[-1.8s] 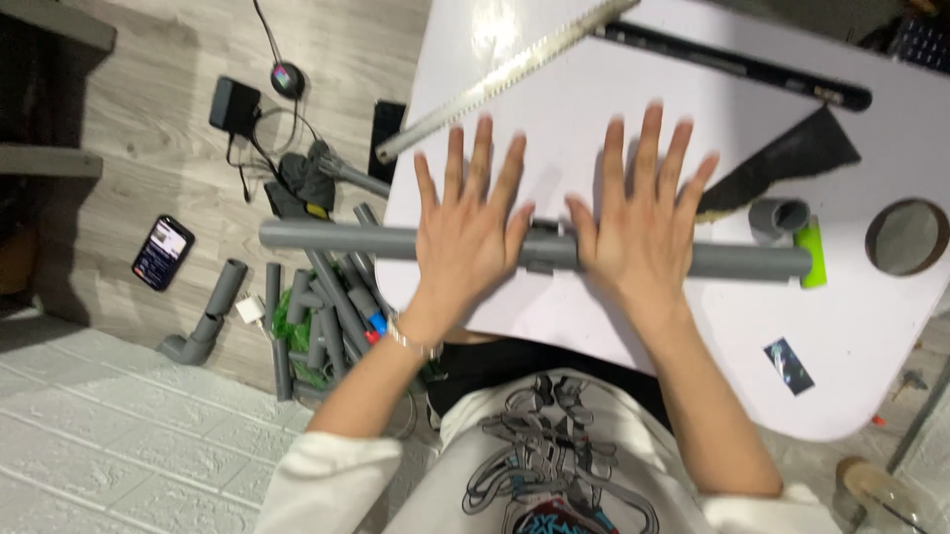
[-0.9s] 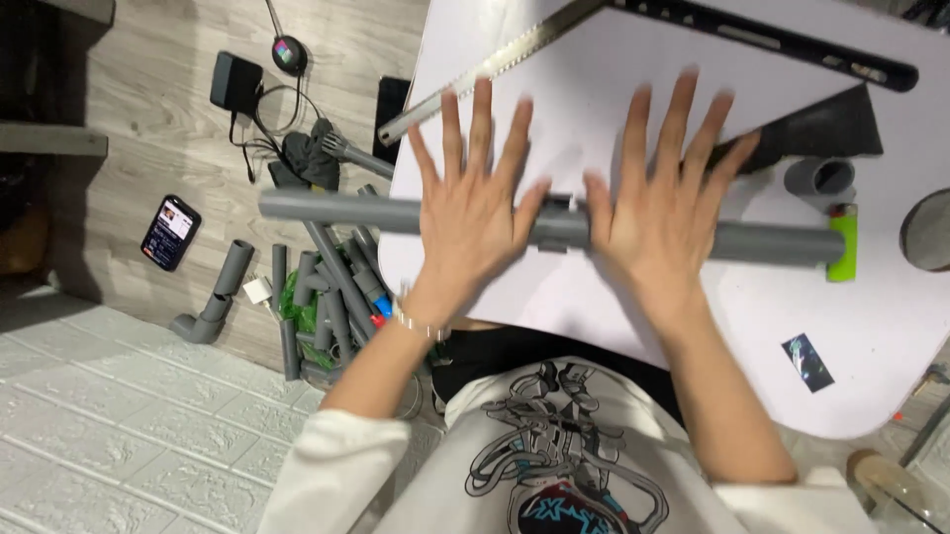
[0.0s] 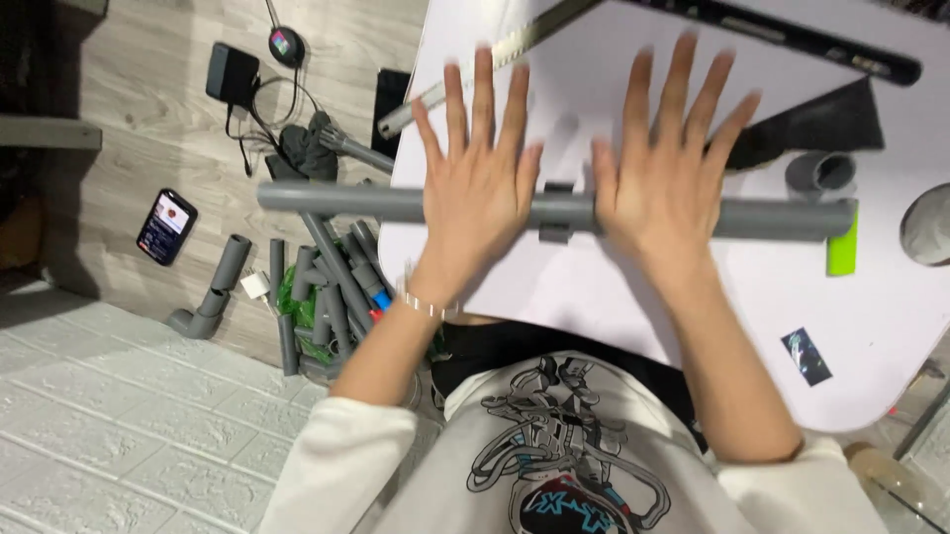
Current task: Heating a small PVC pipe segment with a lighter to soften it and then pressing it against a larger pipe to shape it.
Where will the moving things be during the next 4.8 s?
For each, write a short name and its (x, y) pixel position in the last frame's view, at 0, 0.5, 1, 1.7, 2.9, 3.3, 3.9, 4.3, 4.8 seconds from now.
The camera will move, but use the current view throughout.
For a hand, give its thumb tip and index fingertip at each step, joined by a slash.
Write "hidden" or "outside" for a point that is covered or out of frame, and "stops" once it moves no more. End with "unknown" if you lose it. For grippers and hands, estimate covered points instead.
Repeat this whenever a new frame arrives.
long gray PVC pipe: (557, 211) (559, 233) (557, 235) (552, 215) (548, 215) (556, 221) (562, 220) (569, 228) (557, 201)
left hand: (539, 152)/(518, 78) (537, 186)/(523, 112) (538, 185)/(524, 112) (539, 141)/(518, 58) (529, 181)/(523, 109) (540, 179)/(530, 106) (543, 167)/(529, 92) (548, 192)/(542, 123) (539, 153)/(529, 78)
right hand: (591, 149)/(643, 66) (589, 186)/(637, 105) (592, 191)/(644, 108) (590, 145)/(642, 60) (587, 183)/(621, 102) (593, 183)/(631, 100) (598, 172)/(635, 84) (605, 192)/(629, 118) (596, 157)/(620, 70)

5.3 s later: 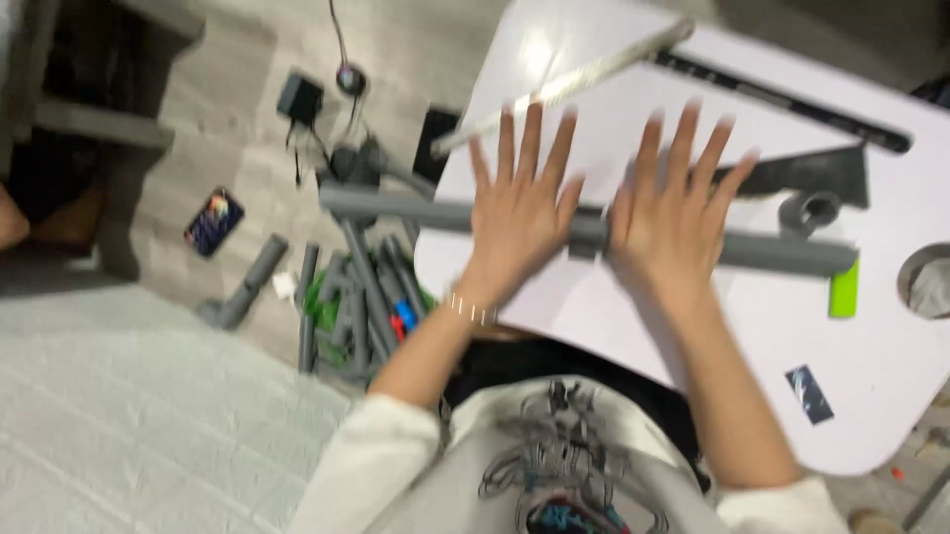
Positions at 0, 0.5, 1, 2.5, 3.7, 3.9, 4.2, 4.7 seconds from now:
long gray PVC pipe: (586, 230) (583, 238) (579, 254) (568, 292) (573, 245) stops
small curved gray PVC segment: (583, 249) (583, 249) (583, 249) outside (831, 413) (799, 389) (715, 339) (615, 280)
left hand: (582, 181)/(568, 117) (582, 178)/(571, 117) (563, 240)/(567, 183) (513, 275)/(528, 249) (746, 419)/(754, 364) (738, 394)/(755, 358) (675, 342)/(696, 323) (600, 298)/(608, 271)
right hand: (622, 191)/(655, 119) (617, 188)/(643, 118) (598, 250)/(610, 182) (879, 383)/(890, 309) (762, 386)/(788, 386) (744, 373)/(762, 367) (695, 327)/(693, 320) (611, 278)/(613, 269)

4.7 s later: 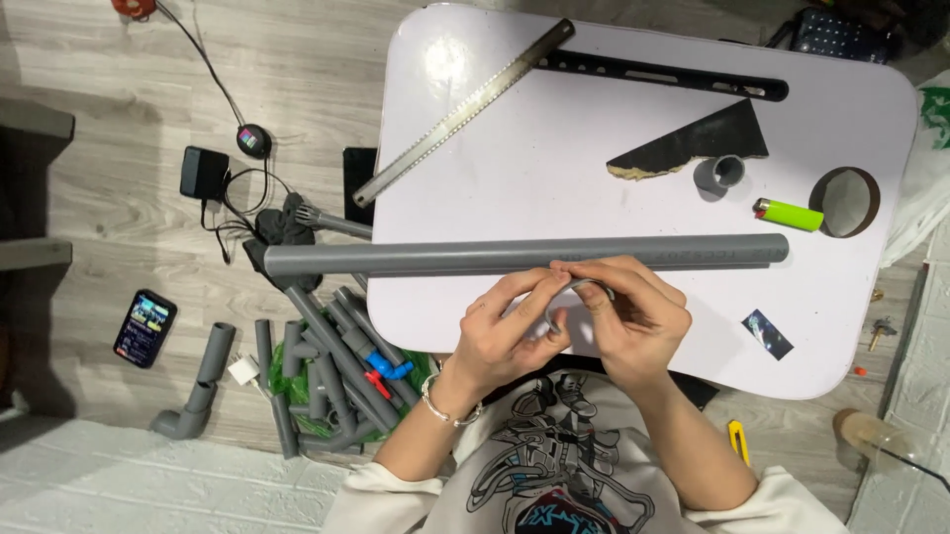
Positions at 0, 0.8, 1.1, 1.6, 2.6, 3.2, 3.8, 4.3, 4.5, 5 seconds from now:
long gray PVC pipe: (527, 255) (583, 263) (603, 291) (601, 294) (613, 294) stops
small curved gray PVC segment: (576, 288) (527, 227) (572, 234) (579, 246) (597, 226) (648, 243) (670, 212) (686, 222) (701, 234) (710, 248)
green lighter: (788, 215) (788, 215) (788, 215) (788, 215) (668, 279) (715, 275) (702, 283) (689, 272) (701, 288) (709, 307)
left hand: (568, 301)/(568, 275) (514, 224)/(534, 196) (561, 221)/(574, 209) (537, 311)/(548, 272) (574, 222)/(586, 203) (634, 255)/(628, 230) (631, 246)/(609, 204) (645, 259)/(613, 205) (653, 267)/(622, 209) (656, 270)/(631, 213)
right hand: (573, 280)/(572, 271) (603, 273)/(590, 244) (623, 300)/(620, 271) (649, 306)/(649, 273) (667, 280)/(646, 253) (663, 257)/(719, 232) (685, 279)/(683, 248) (680, 274)/(691, 242) (689, 280)/(706, 250) (663, 300)/(692, 285)

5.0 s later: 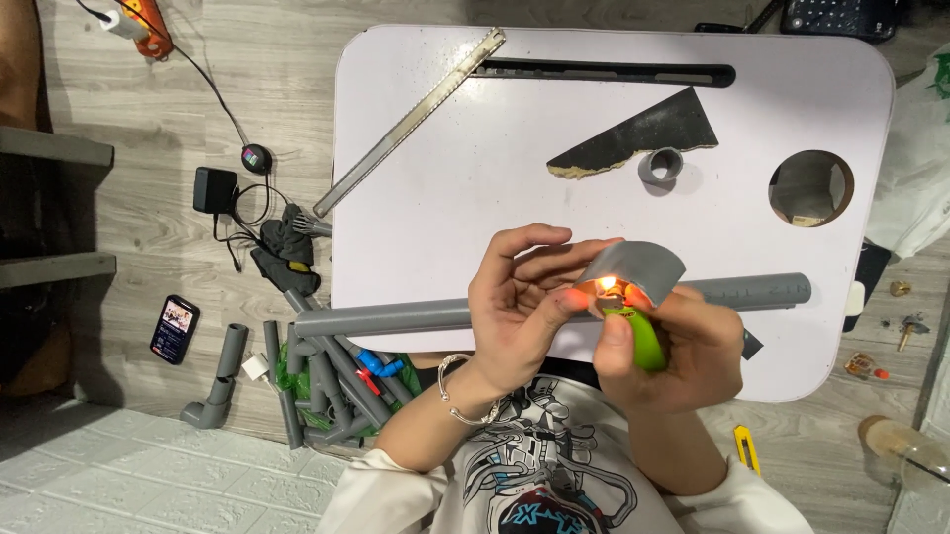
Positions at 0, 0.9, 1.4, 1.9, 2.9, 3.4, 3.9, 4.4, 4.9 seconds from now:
small curved gray PVC segment: (637, 267) (640, 265) (680, 346) (700, 361) (779, 384) (928, 446) (917, 474) (942, 495) outside
green lighter: (635, 329) (660, 324) (717, 425) (734, 454) (746, 449) outside outside outside outside
left hand: (582, 291)/(560, 232) (608, 305)/(560, 217) (657, 412)/(551, 298) (665, 431)/(566, 312) (669, 343)/(802, 229) (760, 346)/outside (741, 355)/(942, 253) (751, 356)/outside (774, 427)/outside
right hand: (596, 320)/(629, 303) (646, 301)/(676, 279) (686, 339)/(724, 346) (686, 363)/(721, 370) (762, 370)/(761, 324) (852, 392)/(858, 339) (846, 427)/(881, 325) (836, 429)/(888, 356) (798, 453)/(848, 404)

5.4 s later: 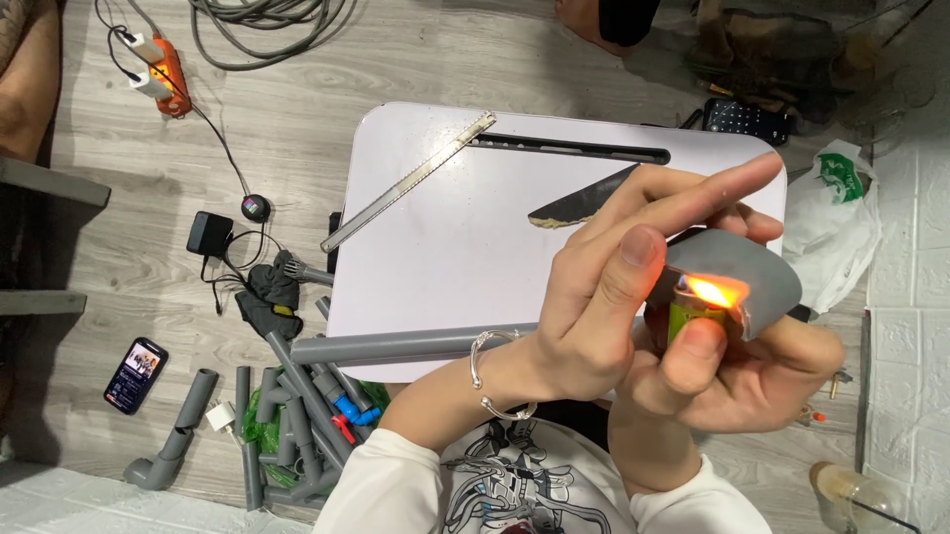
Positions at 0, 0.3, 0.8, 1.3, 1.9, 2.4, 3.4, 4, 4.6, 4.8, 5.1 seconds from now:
long gray PVC pipe: (463, 343) (463, 343) (463, 343) (497, 273) (481, 221) (500, 227) (475, 212) (487, 219) (493, 231) stops
small curved gray PVC segment: (738, 267) (727, 270) (525, 253) (512, 246) (495, 237) stops
green lighter: (692, 316) (691, 310) (650, 277) (631, 259) (631, 259) (618, 285) (686, 322) stops
left hand: (656, 244)/(752, 177) (645, 232)/(740, 169) (523, 188)/(529, 217) (559, 261)/(512, 247) (461, 294)/(456, 264) (468, 294)/(466, 259) (474, 280)/(456, 233) (476, 301)/(461, 252) (470, 287)/(453, 241) (473, 260)/(456, 212) (475, 287)/(462, 240)
right hand: (711, 343)/(741, 327) (728, 324)/(746, 309) (654, 288)/(661, 267) (558, 341)/(553, 306) (550, 294)/(550, 261) (614, 306)/(616, 292) (549, 273)/(542, 224) (556, 300)/(566, 251) (543, 295)/(557, 239) (541, 265)/(558, 213) (547, 292)/(565, 245)

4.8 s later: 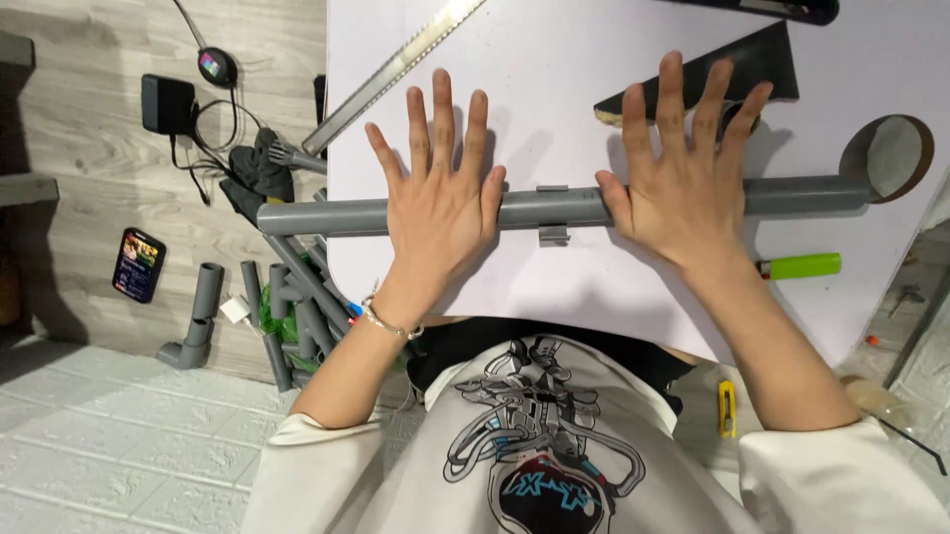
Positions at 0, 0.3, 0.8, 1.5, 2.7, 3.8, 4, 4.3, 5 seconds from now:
long gray PVC pipe: (561, 208) (565, 223) (578, 227) (585, 242) (583, 232) outside outside outside outside
left hand: (503, 171)/(477, 98) (506, 210)/(486, 145) (510, 218)/(495, 154) (507, 205)/(494, 138) (514, 227)/(506, 170) (286, 98)/(286, 90) (306, 13)/(302, 18) (410, 30)/outside (426, 9)/outside
right hand: (596, 168)/(630, 89) (600, 207)/(636, 143) (598, 223)/(638, 161) (589, 224)/(636, 154) (576, 255)/(624, 186) (774, 27)/outside outside outside outside

